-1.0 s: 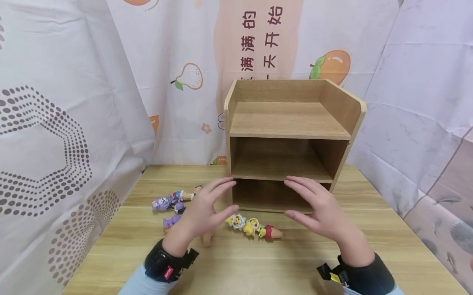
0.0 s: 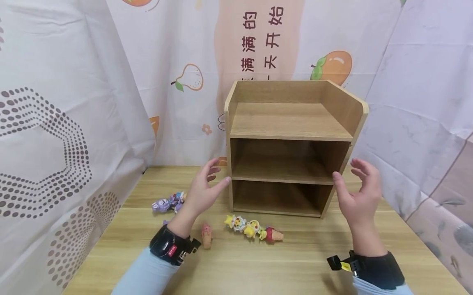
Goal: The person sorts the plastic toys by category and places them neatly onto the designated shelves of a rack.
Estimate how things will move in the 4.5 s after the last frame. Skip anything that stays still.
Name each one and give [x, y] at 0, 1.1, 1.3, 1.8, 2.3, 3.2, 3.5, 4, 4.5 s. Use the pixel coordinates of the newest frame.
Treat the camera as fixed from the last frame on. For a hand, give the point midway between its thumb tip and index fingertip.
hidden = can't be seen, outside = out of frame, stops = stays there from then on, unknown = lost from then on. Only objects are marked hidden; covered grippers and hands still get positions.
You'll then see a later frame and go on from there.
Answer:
wooden shelf rack: [287, 148] [288, 148] [287, 148] [288, 148] [281, 148] [262, 147] stops
left hand: [228, 169] [238, 157] [238, 158] [237, 160] [231, 161] [215, 162] stops
right hand: [352, 167] [339, 174] [340, 176] [342, 178] [335, 178] [314, 173] stops

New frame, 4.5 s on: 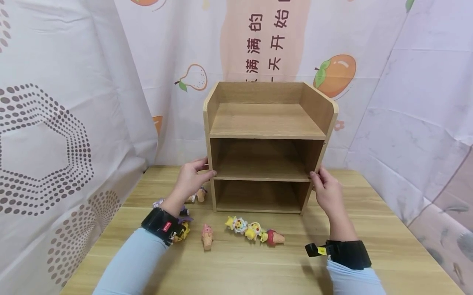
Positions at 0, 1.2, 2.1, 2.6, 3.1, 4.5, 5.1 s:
orange and yellow figurine: [181, 233] [181, 233] [181, 233] [181, 233] [181, 233] [185, 231] [188, 223]
left hand: [217, 166] [210, 170] [195, 206] [185, 230] [179, 237] [184, 240] [190, 231]

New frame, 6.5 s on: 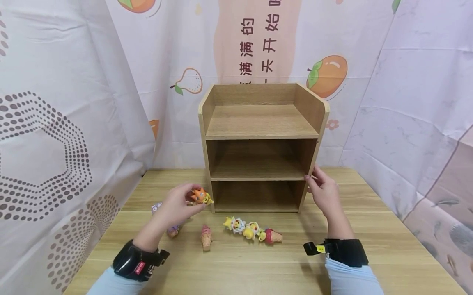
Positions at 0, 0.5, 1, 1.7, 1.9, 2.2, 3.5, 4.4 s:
orange and yellow figurine: [200, 197] [219, 195] [230, 198] [232, 202] [233, 201] [233, 201] hidden [229, 194]
left hand: [207, 200] [225, 200] [234, 202] [236, 206] [236, 202] [234, 201] [236, 195] [235, 194]

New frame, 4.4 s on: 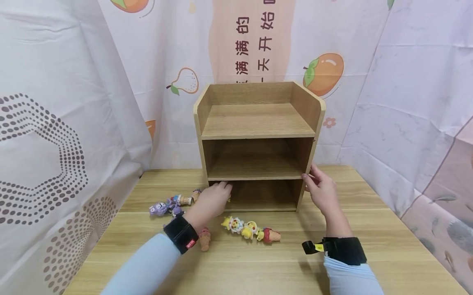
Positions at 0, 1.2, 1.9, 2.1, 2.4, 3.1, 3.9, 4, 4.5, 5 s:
left hand: [232, 194] [224, 199] [237, 207] [240, 210] [244, 216] [243, 225] [243, 228] stops

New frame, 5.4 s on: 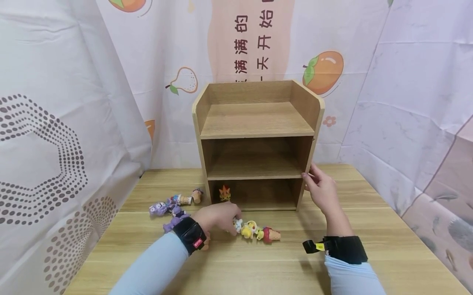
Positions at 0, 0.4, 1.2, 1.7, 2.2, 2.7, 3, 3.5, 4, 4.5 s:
white and yellow figurine: [237, 224] [234, 220] [231, 209] [228, 202] [225, 200] [233, 202] [237, 202] [246, 204] [251, 197] [251, 197]
left hand: [240, 231] [240, 226] [237, 214] [234, 207] [230, 204] [237, 205] [242, 204] [251, 207] [258, 199] [257, 198]

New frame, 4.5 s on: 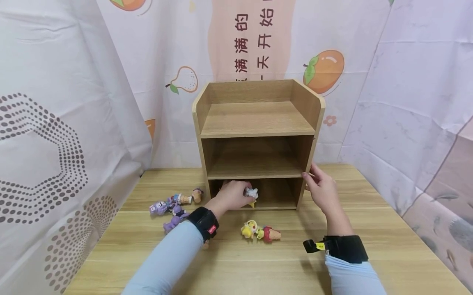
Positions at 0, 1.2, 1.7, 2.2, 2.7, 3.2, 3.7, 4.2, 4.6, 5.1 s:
left hand: [258, 197] [253, 190] [252, 190] [251, 190] [251, 186] [248, 191] [244, 198] [234, 199] [236, 202] [244, 207]

